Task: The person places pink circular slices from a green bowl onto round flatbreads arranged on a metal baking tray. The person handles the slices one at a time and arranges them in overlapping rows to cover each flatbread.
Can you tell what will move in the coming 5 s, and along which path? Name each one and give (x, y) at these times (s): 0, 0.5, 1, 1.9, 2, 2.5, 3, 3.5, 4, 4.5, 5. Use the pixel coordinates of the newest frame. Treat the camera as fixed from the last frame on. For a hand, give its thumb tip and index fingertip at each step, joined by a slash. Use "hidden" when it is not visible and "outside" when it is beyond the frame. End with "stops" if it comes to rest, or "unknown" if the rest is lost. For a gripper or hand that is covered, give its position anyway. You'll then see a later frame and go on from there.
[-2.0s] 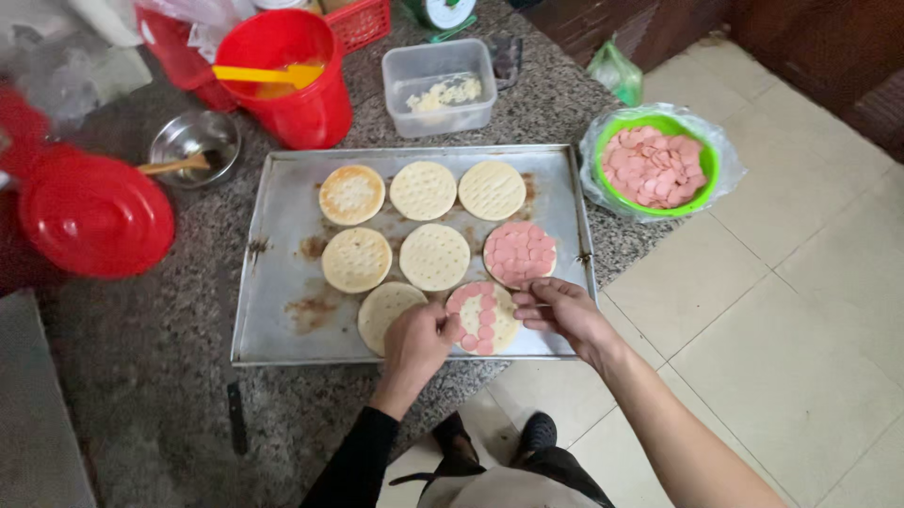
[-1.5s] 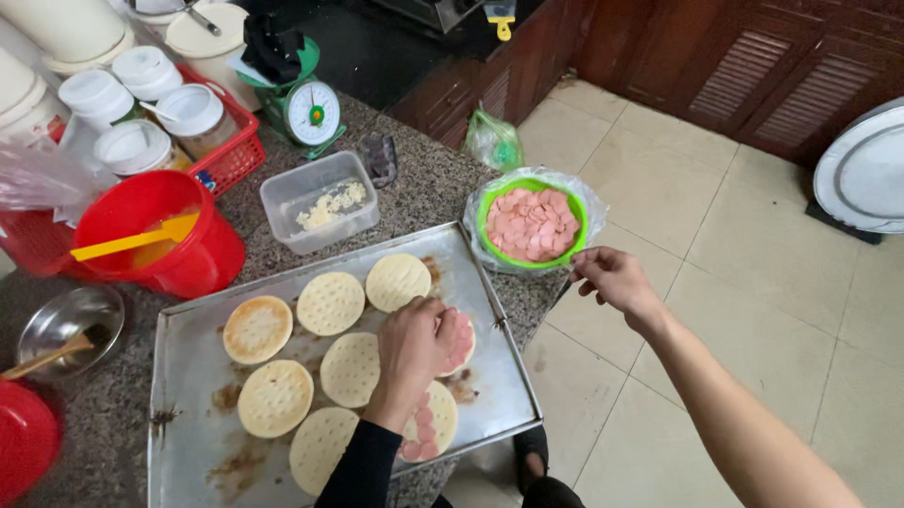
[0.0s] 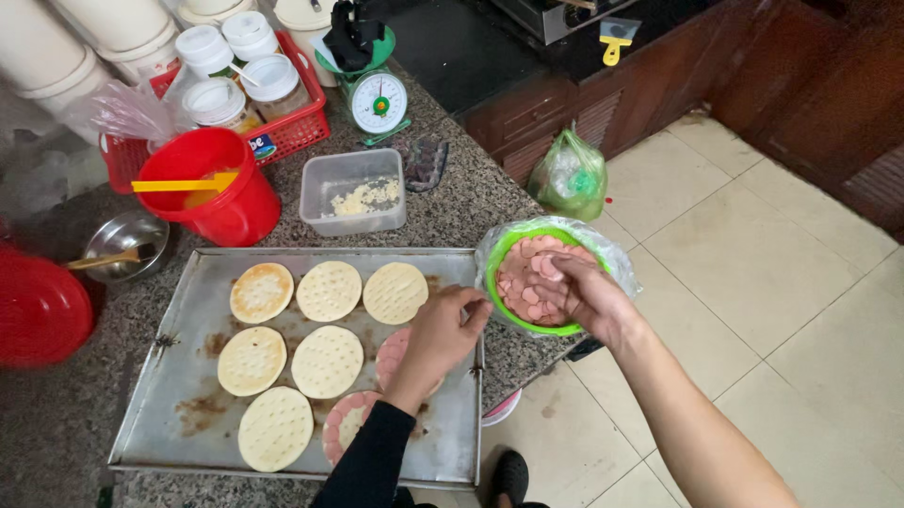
handful of pink slices: (548, 267) (388, 339) (367, 393) (362, 401) (357, 402) (340, 420) (366, 429) (369, 440) (339, 452) (367, 454) (360, 472)
left hand: (489, 307)/(481, 300) (365, 338)/(361, 335) (276, 396)/(274, 399) (308, 421)/(302, 420) (305, 420)/(296, 418) (315, 404)/(315, 400) (301, 441)/(301, 437) (312, 436)/(305, 434) (297, 452)/(299, 438) (303, 465)/(305, 459) (303, 461)/(294, 469)
right hand: (558, 258)/(545, 257) (392, 335)/(386, 326) (366, 383)/(369, 377) (366, 395)/(358, 392) (368, 394)/(356, 392) (350, 414)/(342, 401) (368, 422)/(361, 413) (368, 428)/(365, 424) (341, 429)/(330, 435) (365, 450)/(365, 430) (358, 448)/(352, 451)

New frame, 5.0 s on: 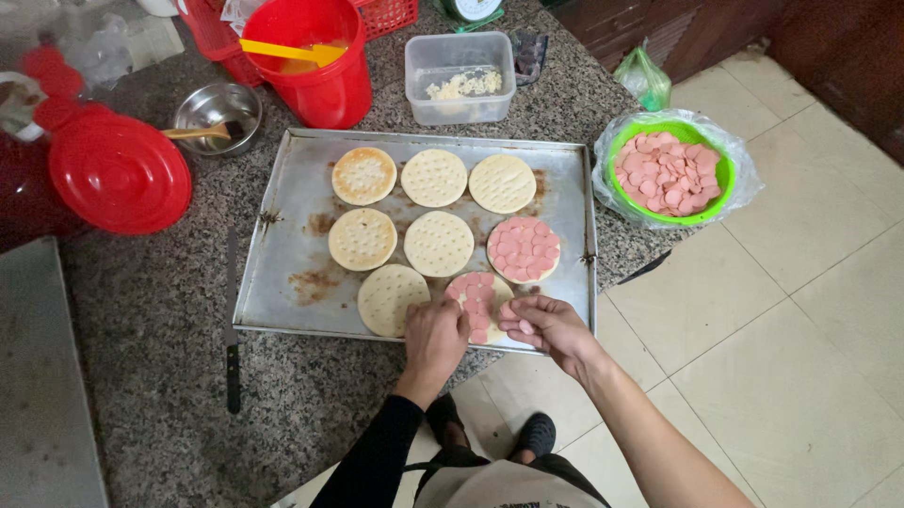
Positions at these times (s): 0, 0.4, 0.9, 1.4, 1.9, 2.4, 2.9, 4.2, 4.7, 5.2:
handful of pink slices: (520, 326) (505, 316) (495, 290) (510, 290) (501, 300) (511, 299) (508, 296) hidden hidden hidden
left hand: (467, 312)/(456, 319) (482, 300)/(487, 283) (448, 279)/(442, 282) (454, 285)/(448, 287) (474, 282)/(472, 274) (455, 301)/(454, 294) (457, 302)/(446, 306) (509, 278)/(499, 277) (518, 231)/(509, 234) (627, 175)/(620, 176)
right hand: (518, 305)/(509, 308) (510, 279)/(486, 300) (499, 281)/(493, 282) (521, 280)/(510, 280) (499, 277)/(484, 277) (511, 297)/(510, 276) (519, 284)/(513, 276) (583, 284)/(568, 283) (652, 259)/(639, 255) (734, 166)/(726, 160)

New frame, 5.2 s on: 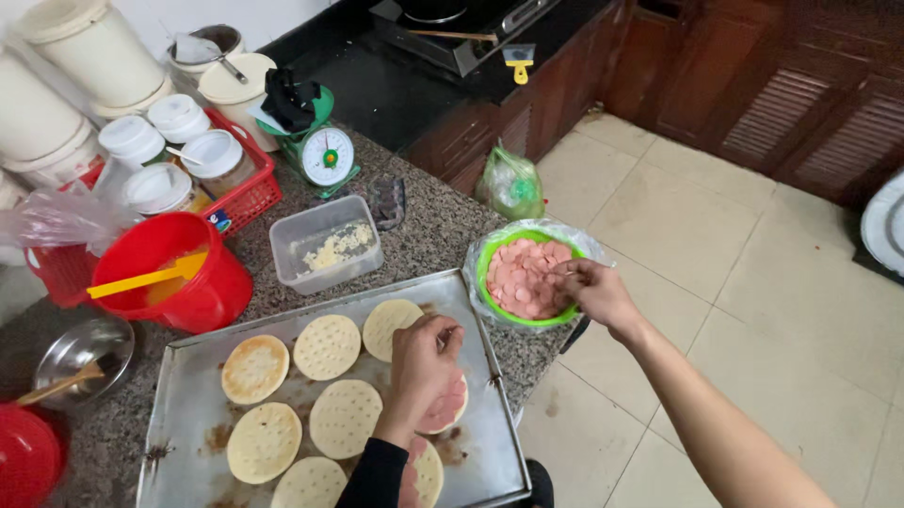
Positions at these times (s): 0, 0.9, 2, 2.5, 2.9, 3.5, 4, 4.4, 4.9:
handful of pink slices: hidden (539, 237) (440, 391) (466, 430) (490, 449) (471, 449) (452, 462) (479, 445) (475, 453)
left hand: (462, 330)/(457, 332) (487, 299)/(481, 296) (377, 411)/(373, 413) (392, 474)/(392, 468) (421, 465)/(417, 471) (426, 457)/(423, 459) (428, 472)/(428, 458) (409, 483)/(405, 487) (416, 486)/(412, 483)
right hand: (560, 279)/(553, 273) (536, 240)/(536, 240) (439, 386)/(429, 387) (464, 416)/(454, 417) (487, 426)/(483, 430) (473, 424)/(462, 440) (459, 453)/(450, 450) (477, 440)/(469, 439) (472, 450)/(463, 449)

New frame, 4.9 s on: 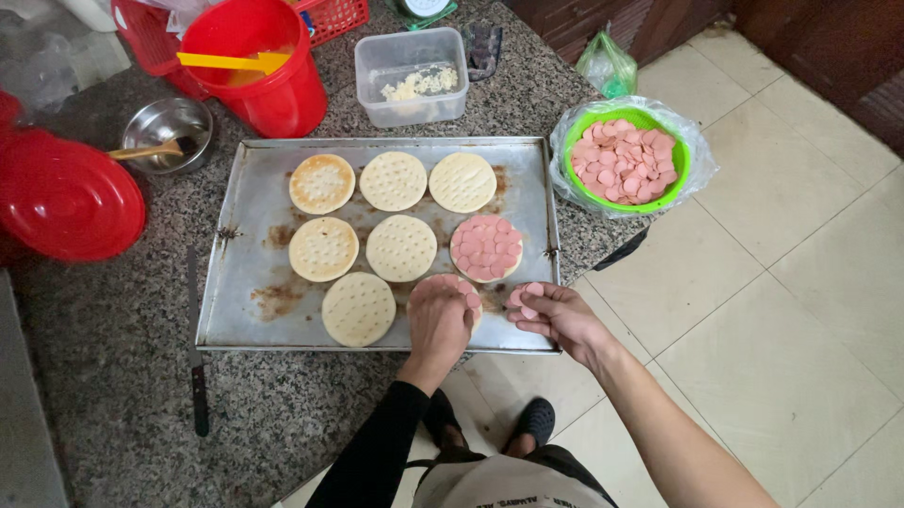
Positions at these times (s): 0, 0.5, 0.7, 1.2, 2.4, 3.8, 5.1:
handful of pink slices: (525, 299) (504, 304) (512, 304) (527, 303) (507, 305) (506, 306) (490, 306)
left hand: (468, 308)/(465, 304) (493, 301)/(485, 299) (468, 296)/(465, 291) (466, 326)/(460, 328) (443, 321)/(440, 318) (446, 292)/(441, 287) (462, 293)/(461, 290)
right hand: (525, 296)/(514, 294) (507, 297)/(497, 294) (510, 298)/(502, 294) (525, 304)/(526, 292) (510, 295)/(500, 298) (515, 297)/(505, 300) (496, 306)/(486, 301)

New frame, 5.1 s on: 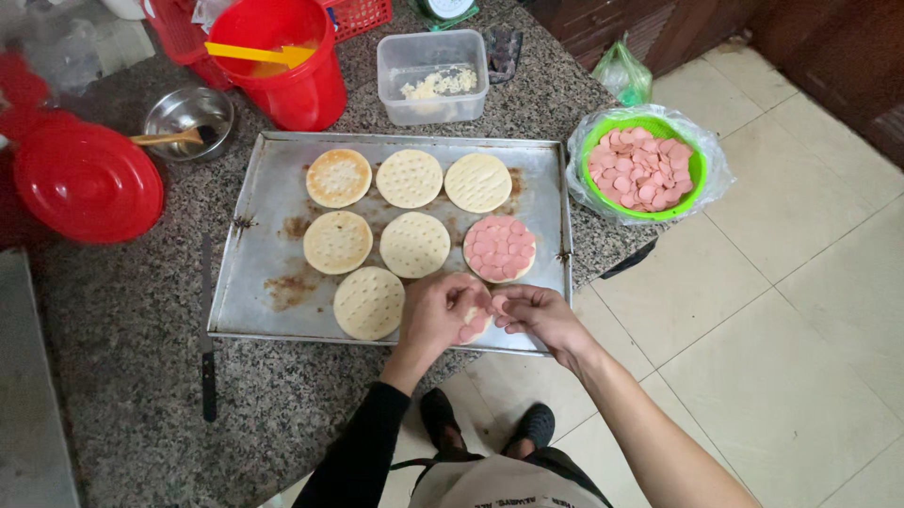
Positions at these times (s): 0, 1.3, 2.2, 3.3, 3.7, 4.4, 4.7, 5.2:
left hand: (473, 290)/(472, 288) (481, 301)/(476, 298) (458, 307)/(449, 311) (390, 197)/(384, 203) (392, 192)/(382, 201) (416, 158)/(402, 170) (532, 145)/(524, 149) (609, 159)/(601, 157)
right hand: (505, 305)/(495, 300) (496, 310)/(489, 305) (509, 294)/(503, 291) (463, 225)/(455, 229) (465, 230)/(457, 232) (599, 206)/(589, 204) (682, 177)/(678, 170) (661, 173)/(657, 137)

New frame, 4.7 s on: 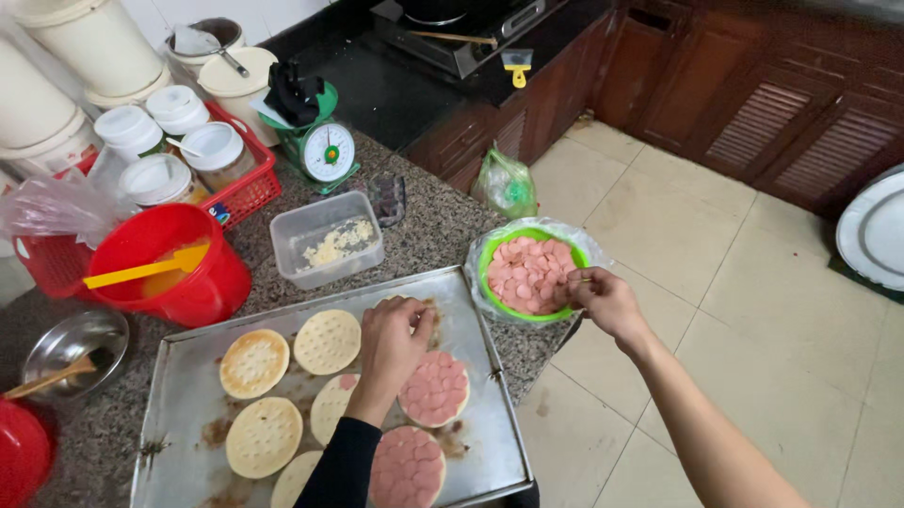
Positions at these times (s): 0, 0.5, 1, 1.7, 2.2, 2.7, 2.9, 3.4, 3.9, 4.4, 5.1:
handful of pink slices: hidden hidden hidden (575, 255) (465, 280) (352, 353) (349, 368) (338, 371) (362, 392) (379, 383) (343, 350)
pink round slice: hidden hidden hidden hidden hidden hidden hidden hidden (281, 400) (314, 396) hidden
left hand: (430, 313)/(425, 316) (504, 300)/(497, 300) (518, 290)/(507, 289) (529, 279)/(522, 270) (463, 287)/(455, 266) (319, 343)/(322, 335) (319, 359)/(324, 350) (303, 376)/(305, 363) (286, 393)/(289, 393) (315, 392)/(309, 400) (298, 366)/(301, 367)
right hand: (575, 288)/(570, 281) (558, 286)/(542, 256) (561, 290)/(550, 274) (564, 244)/(556, 246) (465, 262)/(457, 273) (357, 338)/(342, 342) (344, 351)/(332, 359) (345, 369)/(338, 366) (360, 377)/(347, 378) (379, 375)/(370, 377) (348, 345)/(346, 348)

